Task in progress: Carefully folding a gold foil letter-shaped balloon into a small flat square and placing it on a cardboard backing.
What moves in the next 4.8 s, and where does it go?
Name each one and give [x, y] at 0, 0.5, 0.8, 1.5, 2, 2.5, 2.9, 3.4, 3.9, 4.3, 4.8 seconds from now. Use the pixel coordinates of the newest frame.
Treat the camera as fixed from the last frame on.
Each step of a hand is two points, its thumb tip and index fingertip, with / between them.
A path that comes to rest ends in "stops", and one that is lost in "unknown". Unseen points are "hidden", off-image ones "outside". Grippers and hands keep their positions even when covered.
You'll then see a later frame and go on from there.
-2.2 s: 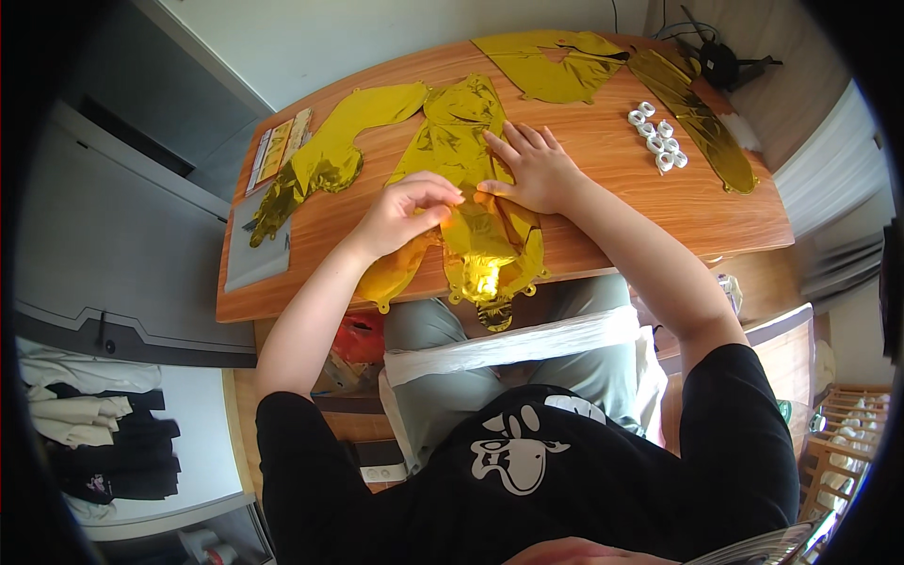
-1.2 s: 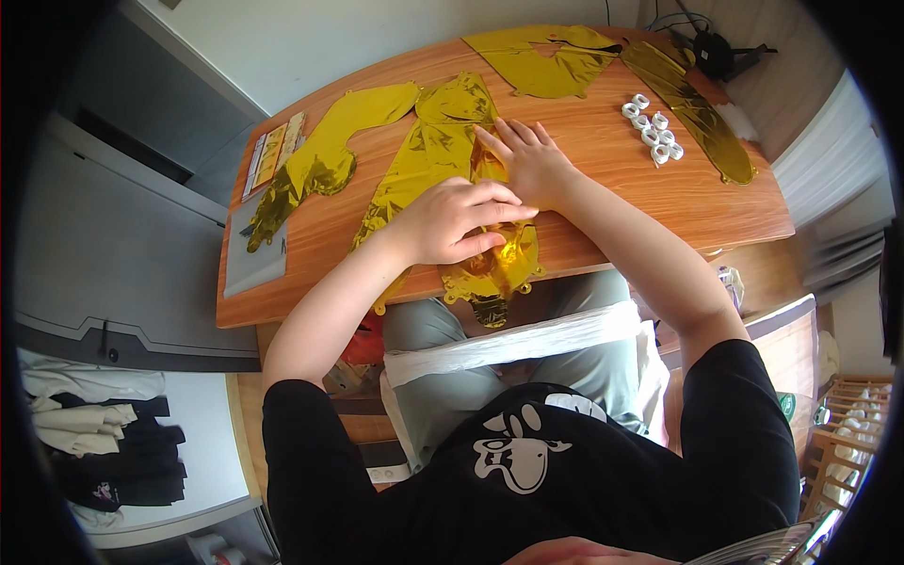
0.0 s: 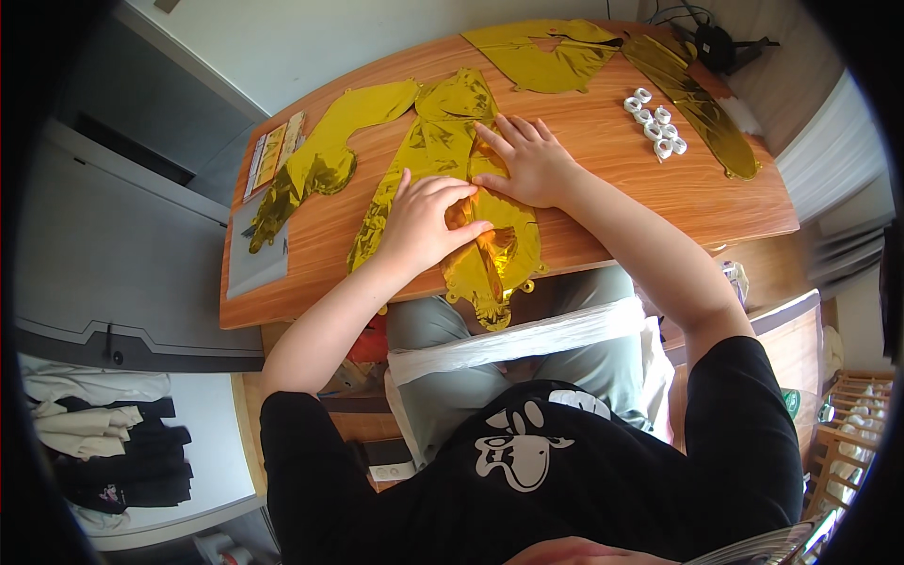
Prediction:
gold foil letter balloon: [460, 186] [461, 187] [462, 188] [464, 186] [461, 190] [458, 190] [453, 191] [465, 189] [475, 185] [480, 184] [482, 179]
left hand: [486, 228]/[469, 193] [485, 246]/[466, 171] [483, 253]/[466, 165] [491, 263]/[469, 168] [490, 285]/[475, 169] [449, 264]/[428, 175] [360, 262]/[342, 254] [407, 201]/[374, 162] [433, 167]/[433, 143] [447, 195]/[439, 144] [476, 195]/[473, 146]

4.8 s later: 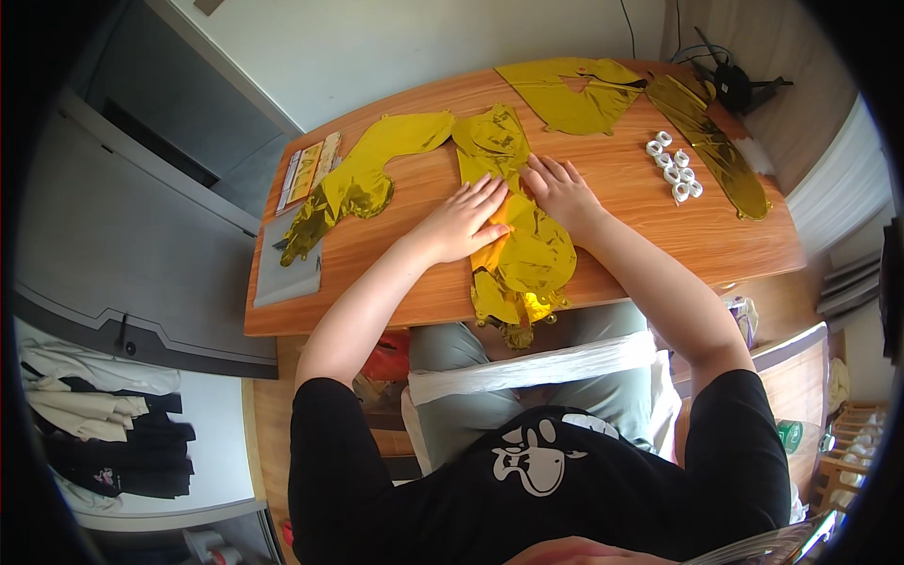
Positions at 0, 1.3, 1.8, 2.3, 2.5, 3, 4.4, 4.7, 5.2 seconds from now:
left hand: [505, 230]/[504, 183] [519, 243]/[519, 193] [509, 234]/[520, 189] [469, 182]/[468, 151] [469, 208]/[458, 170] [465, 208]/[466, 172] [465, 187]/[459, 137] [466, 192]/[458, 139] [470, 197]/[458, 138]
right hand: [545, 210]/[523, 166] [537, 198]/[527, 175] [507, 274]/[487, 270] [505, 275]/[477, 266] [507, 276]/[480, 267] [506, 280]/[477, 272] stops

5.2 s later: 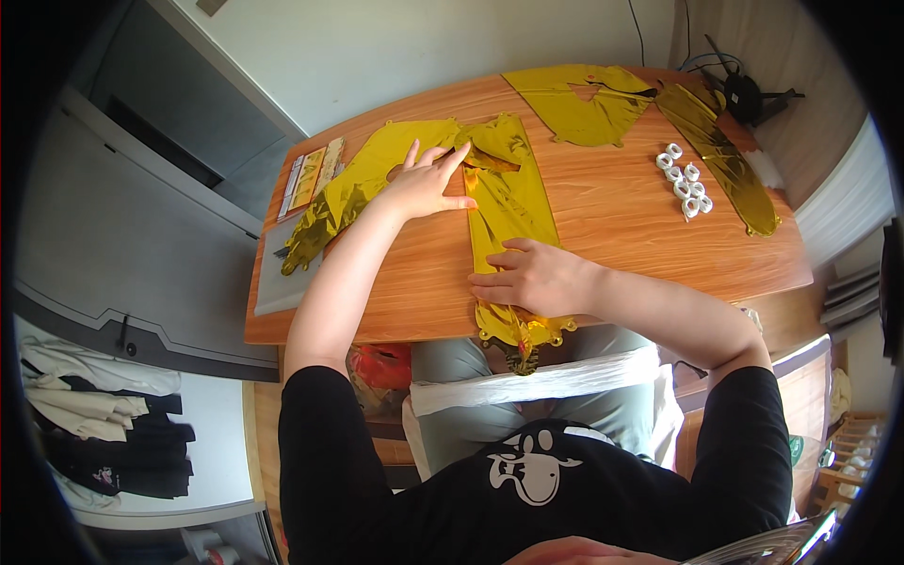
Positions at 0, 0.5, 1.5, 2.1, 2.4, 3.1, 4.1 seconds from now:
left hand: [476, 207]/[466, 146] [506, 230]/[511, 188] [524, 264]/[519, 192] unknown
right hand: [510, 298]/[480, 292] [511, 301]/[482, 292] [594, 297]/[567, 275] [548, 265]/[536, 261] [574, 294]/[548, 286] [547, 330]/[526, 313] [531, 334]/[518, 310]

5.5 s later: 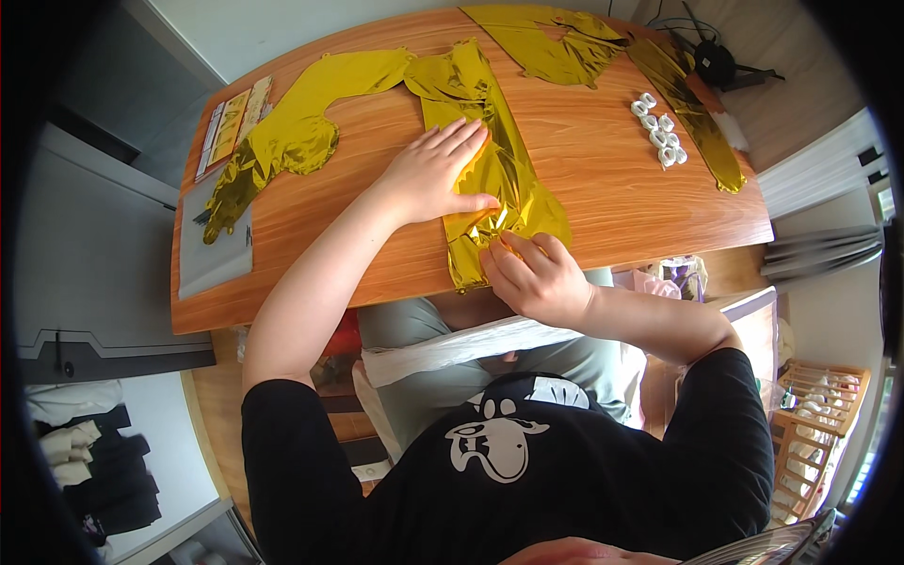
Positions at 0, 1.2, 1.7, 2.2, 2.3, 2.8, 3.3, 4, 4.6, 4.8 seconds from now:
right hand: [507, 276]/[489, 254] [555, 228]/[523, 211] [510, 239]/[508, 209] [516, 231]/[516, 204] [509, 243]/[509, 217] [511, 246]/[501, 225] [528, 234]/[515, 188] [531, 269]/[502, 172] [560, 218]/[537, 199] [558, 229]/[535, 205]

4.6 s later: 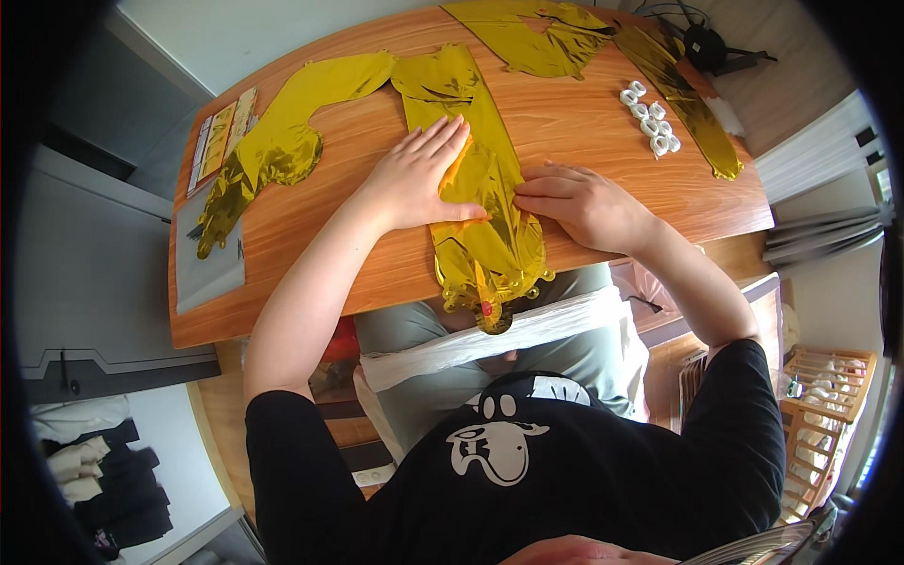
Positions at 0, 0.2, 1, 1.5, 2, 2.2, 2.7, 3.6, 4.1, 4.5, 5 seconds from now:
gold foil letter balloon: [472, 177] [471, 178] [492, 227] [492, 229] [495, 231] [496, 230] [494, 231] [483, 167] stops
left hand: [480, 219]/[462, 124] [478, 221]/[462, 127] [476, 231]/[460, 137] [470, 288]/[507, 257] [476, 290]/[507, 258] [477, 291]/[507, 260] [474, 294]/[506, 263] [466, 235]/[460, 197] [474, 255]/[434, 183] [511, 302]/[507, 245] [511, 306]/[511, 246]
right hand: [550, 215]/[525, 197] [549, 226]/[524, 203] [550, 279]/[520, 268] [551, 286]/[526, 275] [562, 283]/[552, 270] [563, 285]/[550, 272] [546, 299]/[527, 288] [520, 217]/[518, 213] [517, 220]/[521, 212] [518, 223]/[522, 213] [550, 242]/[555, 196]

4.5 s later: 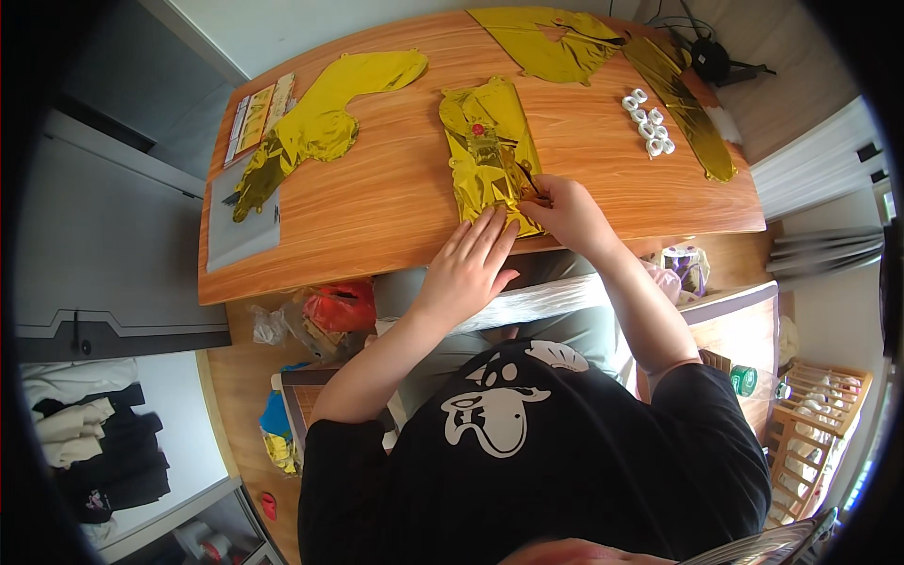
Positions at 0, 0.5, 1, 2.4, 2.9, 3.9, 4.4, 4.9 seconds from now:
gold foil letter balloon: [493, 160] [495, 159] [498, 160] [502, 172] [503, 174] [504, 184] stops
left hand: [514, 274]/[514, 223] [514, 278]/[516, 225] [512, 282]/[521, 232] [467, 283]/[475, 251] [479, 275]/[453, 219] [465, 268]/[474, 224] [468, 254]/[474, 232] [467, 261]/[477, 236]
right hand: [525, 207]/[529, 199] [551, 223]/[556, 184] [552, 232]/[559, 203] [567, 272]/[555, 258] [558, 256]/[564, 209] [568, 245]/[551, 204] [564, 238]/[547, 214] [560, 236]/[544, 219]

